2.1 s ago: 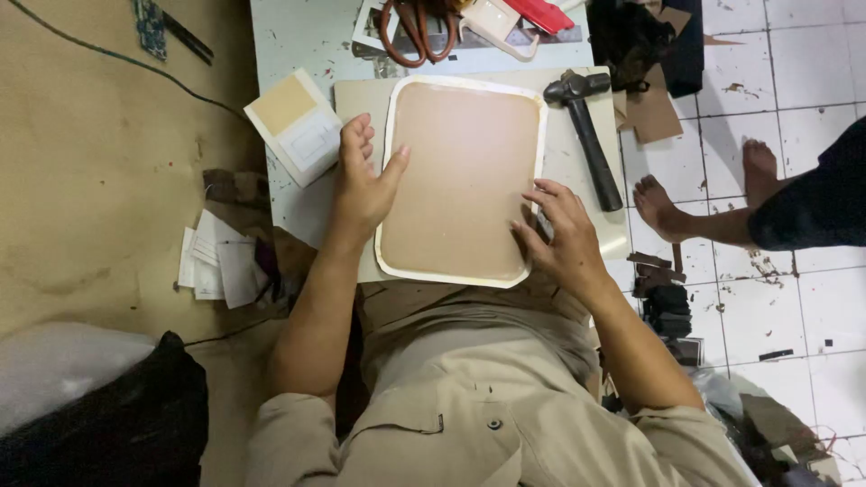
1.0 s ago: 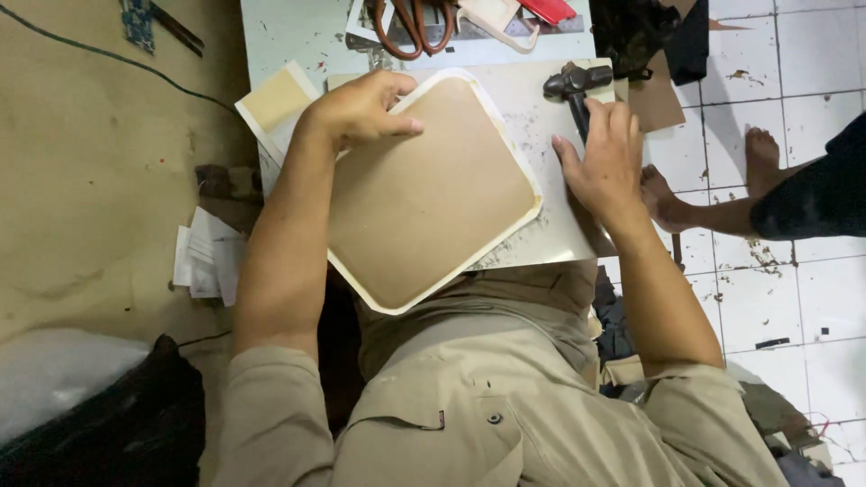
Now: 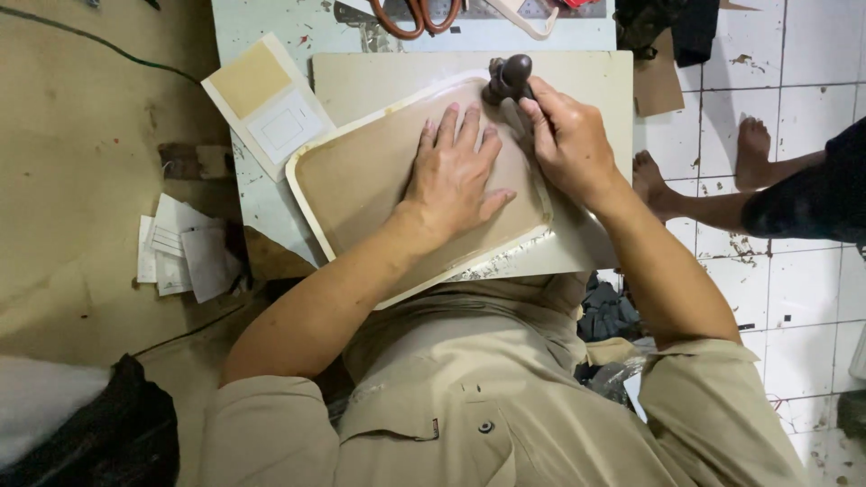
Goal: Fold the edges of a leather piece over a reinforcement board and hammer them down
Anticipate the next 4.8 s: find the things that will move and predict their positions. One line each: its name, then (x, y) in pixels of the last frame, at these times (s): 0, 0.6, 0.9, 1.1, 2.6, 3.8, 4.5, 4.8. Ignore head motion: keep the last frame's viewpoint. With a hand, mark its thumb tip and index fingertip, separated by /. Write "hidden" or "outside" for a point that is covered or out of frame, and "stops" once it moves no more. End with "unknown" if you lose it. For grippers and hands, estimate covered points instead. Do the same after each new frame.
tan board with white leather edging: (419, 189) (418, 188) (417, 187) (418, 188) (462, 205) (471, 192) (473, 179) (472, 176)
black ball-peen hammer: (533, 108) (570, 174) (585, 193) (582, 209) (575, 133) (391, 123) (399, 176) (404, 232)
left hand: (512, 196)/(493, 128) (512, 197)/(490, 126) (514, 193)/(489, 125) (514, 196)/(489, 126) (526, 236)/(495, 159) (467, 268)/(449, 214) (503, 316)/(472, 235) (493, 316)/(466, 256)
right hand: (529, 105)/(518, 81) (558, 173)/(549, 144) (575, 193)/(571, 161) (574, 210)/(566, 181) (571, 131)/(560, 117) (390, 112)/(389, 107) (390, 172)/(383, 146) (394, 229)/(379, 208)

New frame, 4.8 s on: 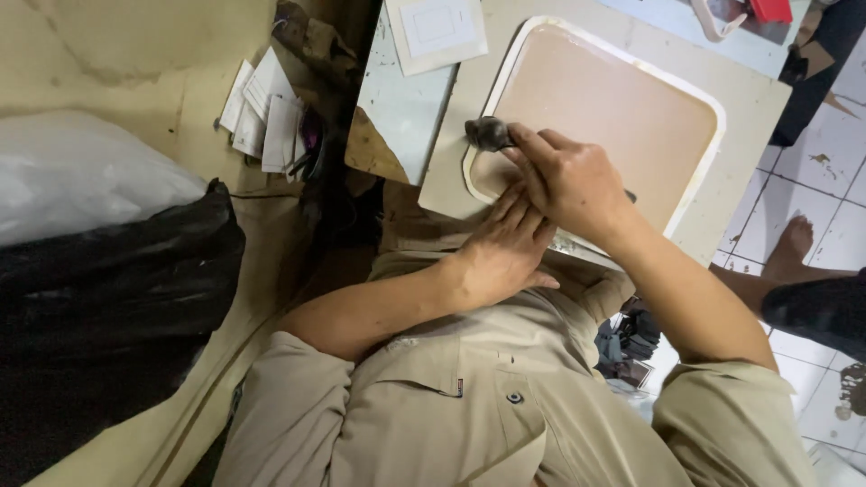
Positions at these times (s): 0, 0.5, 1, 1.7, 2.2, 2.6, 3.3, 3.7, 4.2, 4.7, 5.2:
tan board with white leather edging: (595, 139) (597, 142) (604, 141) (609, 143) (612, 141) (613, 143) (650, 152) (633, 151) (608, 188) (586, 167) (568, 156)
black ball-peen hammer: (539, 157) (567, 230) (602, 251) (652, 277) (742, 235) (764, 153) (765, 121) (757, 122) stops
left hand: (551, 283)/(556, 215) (456, 146)/(475, 115) (544, 190)/(570, 125) (599, 211)/(621, 164) (626, 218)/(667, 161) (628, 218)/(666, 163) (553, 94)/(504, 22) (566, 73)/(553, 67) (580, 110)/(582, 86) (553, 95)/(554, 76) (573, 120)/(566, 49)
right hand: (514, 155)/(507, 128) (557, 225)/(545, 197) (591, 247)/(587, 215) (640, 275)/(649, 244) (729, 223)/(742, 198) (762, 138)/(758, 123) (754, 95)/(774, 80) (741, 100)/(769, 84) (614, 66)/(618, 42) (590, 62)/(590, 62) (580, 40)/(578, 41)

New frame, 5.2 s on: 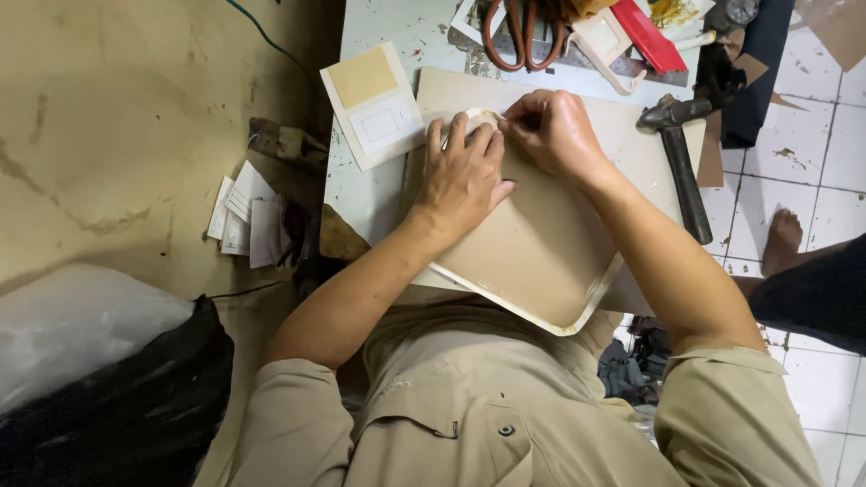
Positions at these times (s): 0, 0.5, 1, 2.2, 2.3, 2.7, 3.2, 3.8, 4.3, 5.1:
left hand: (518, 187)/(498, 132) (521, 187)/(500, 142) (516, 185)/(511, 127) (548, 196)/(536, 141) (547, 196)/(536, 144) (555, 198)/(549, 152) (565, 203)/(562, 159) (578, 214)/(576, 171) (588, 226)/(592, 178) (604, 234)/(611, 194)
right hand: (507, 123)/(506, 123) (517, 134)/(508, 127) (524, 148)/(521, 146) (551, 156)/(545, 151) (556, 163)/(551, 156) (565, 166)/(556, 159) (571, 177)/(563, 169) (596, 184)/(588, 176) (608, 193)/(601, 185) (630, 210)/(621, 202)

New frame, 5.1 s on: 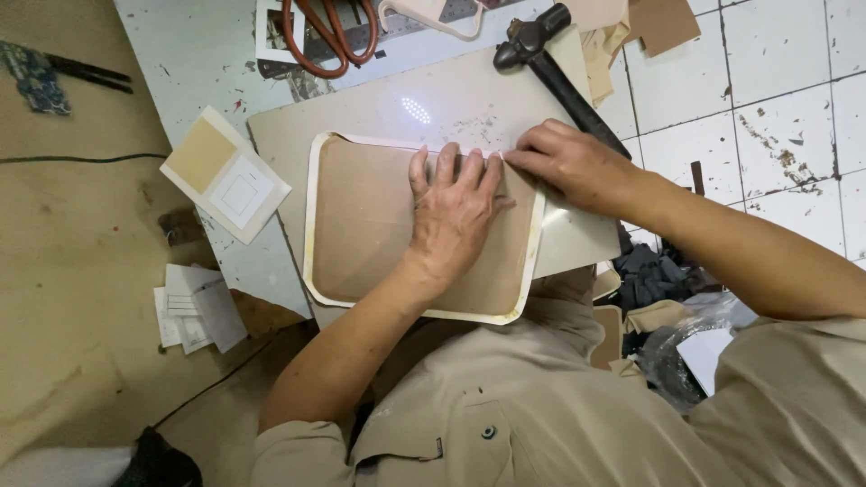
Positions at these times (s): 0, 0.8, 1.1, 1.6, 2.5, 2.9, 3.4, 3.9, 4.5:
tan board with white leather edging: (425, 229) (417, 249) (414, 242) (403, 241) (402, 240) (405, 243) stops
left hand: (510, 201)/(497, 159) (447, 167)/(425, 159) (362, 169)/(345, 164) (408, 190)/(362, 150) (411, 186)/(362, 137) (411, 187)/(390, 143) (431, 187)/(413, 145) (453, 190)/(436, 147) (468, 190)/(456, 152)
right hand: (523, 167)/(511, 162) (475, 183)/(473, 167) (373, 140)/(380, 146) (361, 139)/(372, 135) (399, 152)/(391, 138) (433, 146)/(422, 142) (466, 153)/(436, 144) (469, 155)/(454, 153) (482, 163)/(477, 155)

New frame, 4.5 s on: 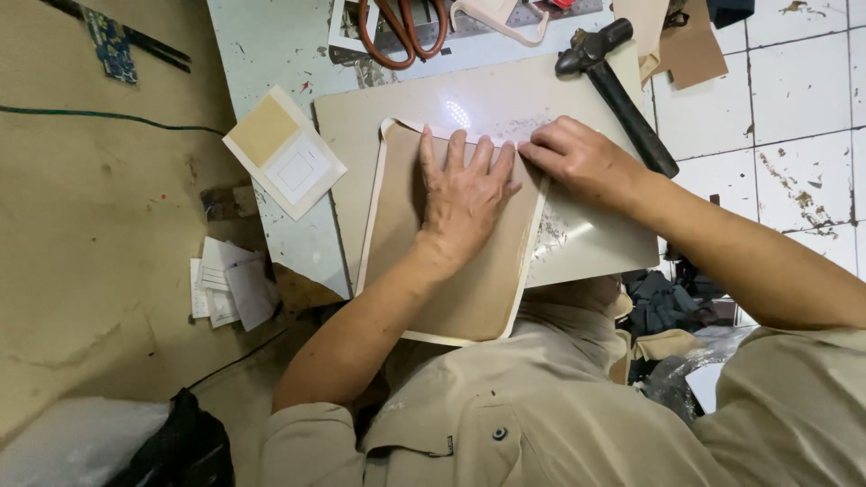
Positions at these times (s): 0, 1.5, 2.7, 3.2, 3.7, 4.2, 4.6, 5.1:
tan board with white leather edging: (452, 234) (442, 231) (465, 204) (447, 234) (449, 224) stops
black ball-peen hammer: (617, 95) (488, 137) (612, 102) stops
left hand: (515, 185)/(509, 147) (501, 204)/(494, 190) (424, 142)/(434, 115) (383, 195)/(381, 166) (382, 158)/(354, 138) (438, 189)/(403, 161) (442, 189)/(402, 160) (433, 188)/(399, 134)
right hand: (532, 160)/(528, 153) (478, 138)/(467, 107) (592, 101)/(597, 67) (376, 150)/(388, 149) (383, 141)/(392, 133) (402, 132)/(396, 135) (417, 137)/(397, 134) (425, 150)/(420, 139)

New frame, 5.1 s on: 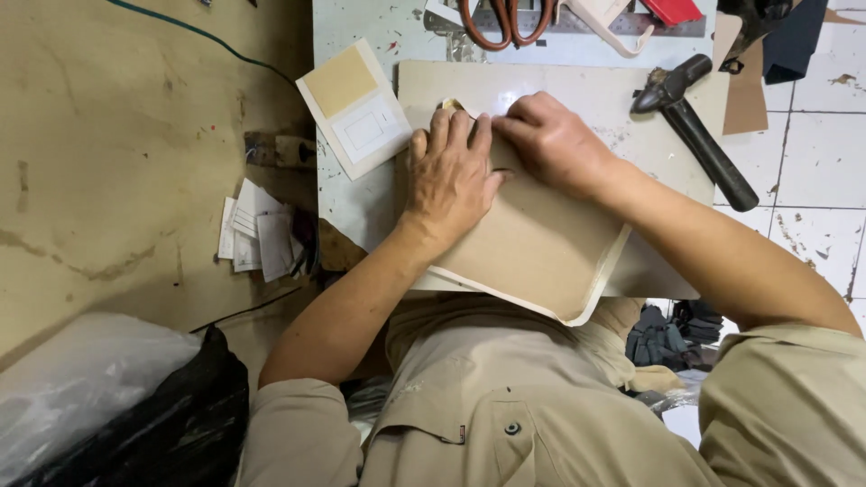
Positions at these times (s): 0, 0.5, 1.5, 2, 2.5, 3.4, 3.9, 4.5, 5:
left hand: (501, 177)/(484, 116) (512, 183)/(502, 121) (550, 188)/(537, 140) (564, 191)/(553, 147) (577, 197)/(572, 153) (591, 208)/(595, 168) (588, 211)/(592, 174) (565, 224)/(560, 205) (560, 208)/(591, 152)
right hand: (501, 137)/(499, 125) (521, 146)/(515, 141) (570, 154)/(560, 149) (581, 159)/(567, 152) (593, 167)/(579, 162) (621, 182)/(612, 177) (615, 184)/(601, 167) (548, 146)/(526, 129) (627, 172)/(645, 126)

